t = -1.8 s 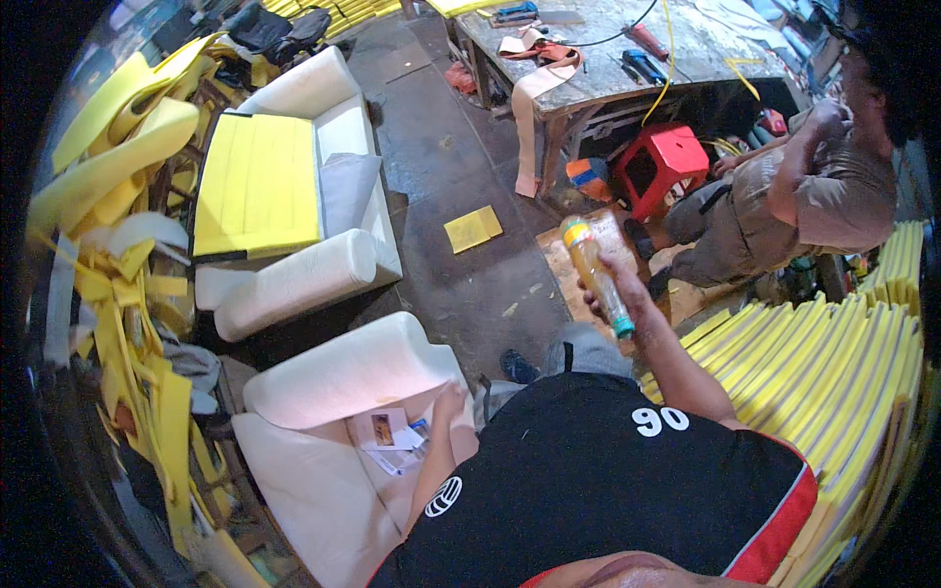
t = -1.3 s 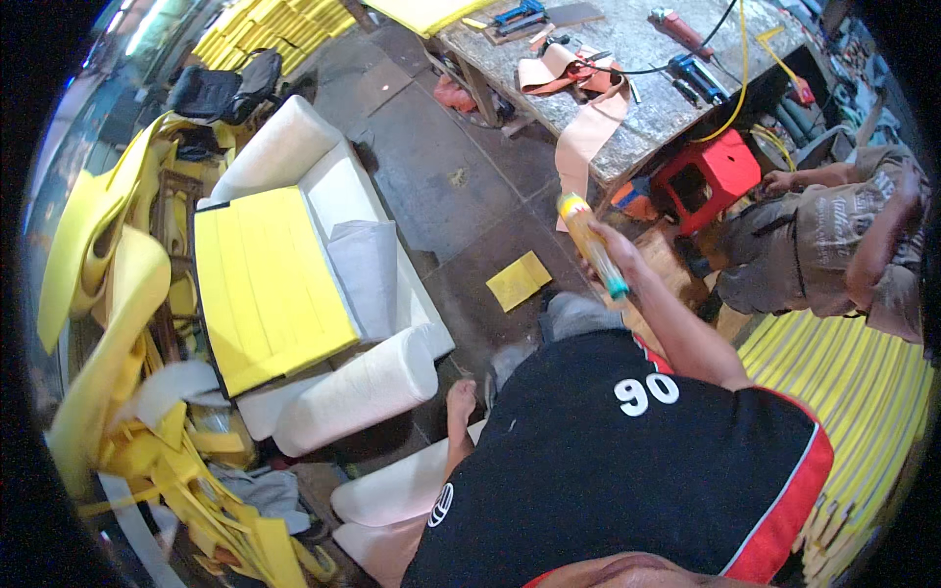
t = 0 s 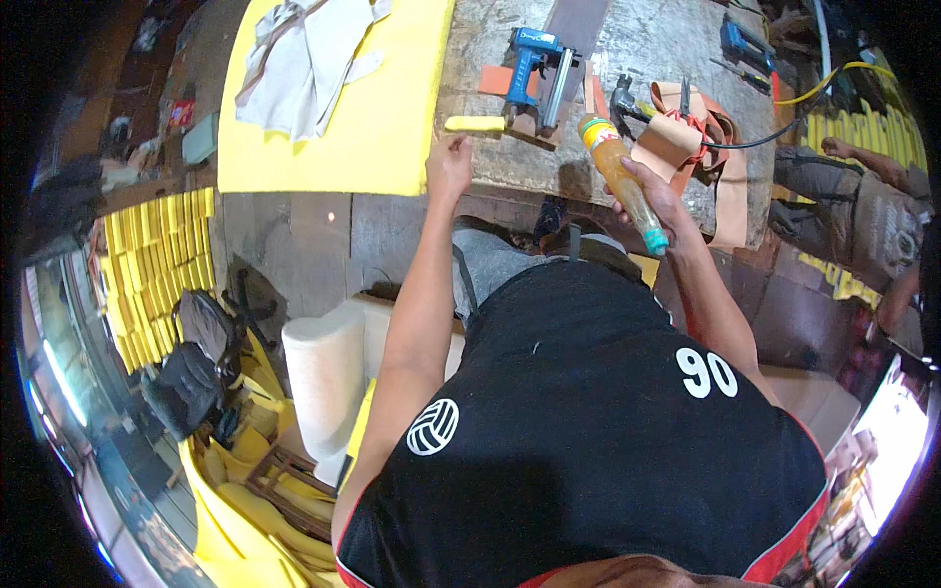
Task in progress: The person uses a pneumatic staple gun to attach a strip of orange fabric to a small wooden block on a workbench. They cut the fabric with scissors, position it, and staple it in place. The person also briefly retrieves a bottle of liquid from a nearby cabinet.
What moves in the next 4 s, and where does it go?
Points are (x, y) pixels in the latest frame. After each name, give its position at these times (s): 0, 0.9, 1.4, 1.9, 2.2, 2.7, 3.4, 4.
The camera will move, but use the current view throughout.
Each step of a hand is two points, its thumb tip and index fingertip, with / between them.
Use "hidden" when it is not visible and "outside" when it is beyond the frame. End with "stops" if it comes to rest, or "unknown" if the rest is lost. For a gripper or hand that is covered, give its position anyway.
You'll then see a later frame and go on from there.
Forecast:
plastic bottle of amber liquid with green cap: (622, 182) (604, 152) (614, 121) stops
small orange fabric piece: (503, 81) (503, 81) (504, 79) (522, 84) (519, 78) (515, 75) (514, 75) (507, 78)
left hand: (467, 144)/(463, 142) (501, 86)/(494, 86) (510, 83)/(508, 81) (529, 91)/(521, 85) (529, 90)/(521, 86) (529, 90)/(527, 86) (531, 92)/(528, 84) (514, 93)/(516, 89)
right hand: (627, 163)/(611, 177) (627, 142)/(602, 150) (639, 126)/(611, 132) (555, 163)/(556, 170) (540, 89)/(548, 94) (539, 89)/(546, 93) (539, 88)/(548, 85) (536, 92)/(541, 92)

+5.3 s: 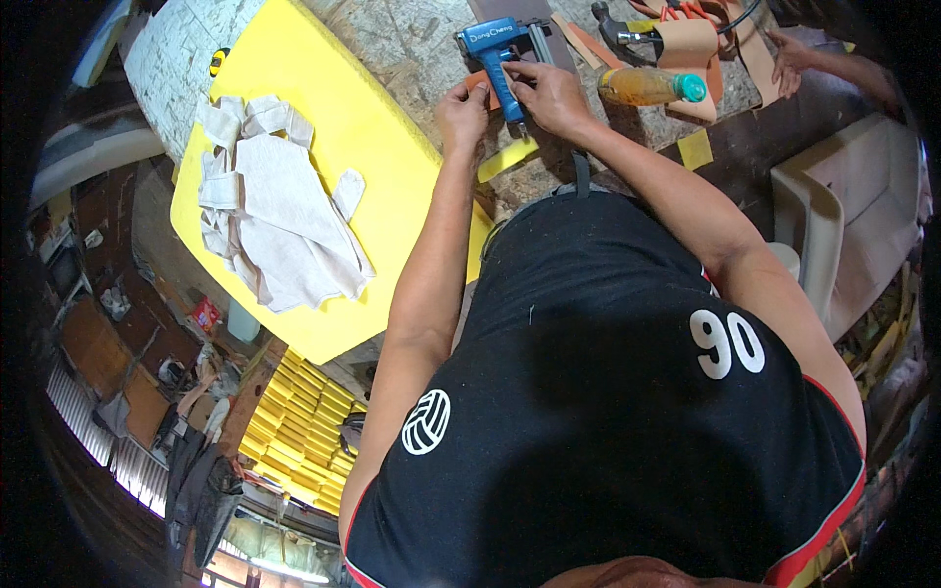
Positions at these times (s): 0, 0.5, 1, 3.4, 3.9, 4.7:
small orange fabric piece: (490, 90) (501, 84) (500, 80) (502, 74) (486, 77) (486, 81)
left hand: (482, 84)/(488, 82) (481, 80)/(485, 75) (505, 82)/(484, 78) (510, 71)/(494, 72) (501, 79)/(500, 75) (516, 90)/(505, 93)

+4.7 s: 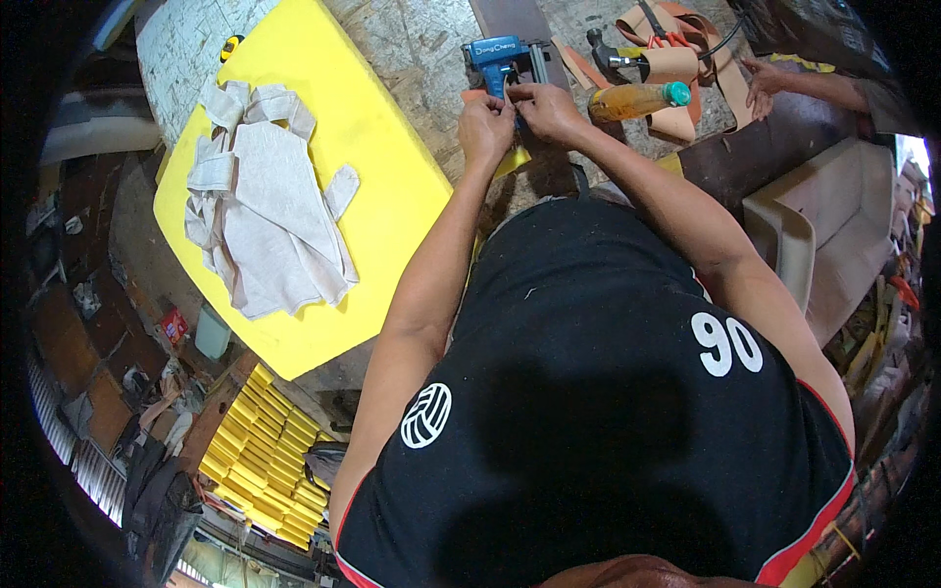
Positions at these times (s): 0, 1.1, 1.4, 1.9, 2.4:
plastic bottle of amber liquid with green cap: (635, 101) (746, 53) (722, 49) (688, 29) (725, 18)
small orange fabric piece: (484, 96) (511, 98) (531, 111) (560, 124) (530, 117)
left hand: (511, 106)/(500, 109) (487, 93)/(496, 76) (517, 111)/(526, 94) (533, 117)/(547, 96) (500, 121)/(512, 95)
right hand: (521, 104)/(513, 90) (654, 81)/(665, 27) (610, 79)/(625, 21) (580, 77)/(580, 51) (624, 47)/(628, 29)

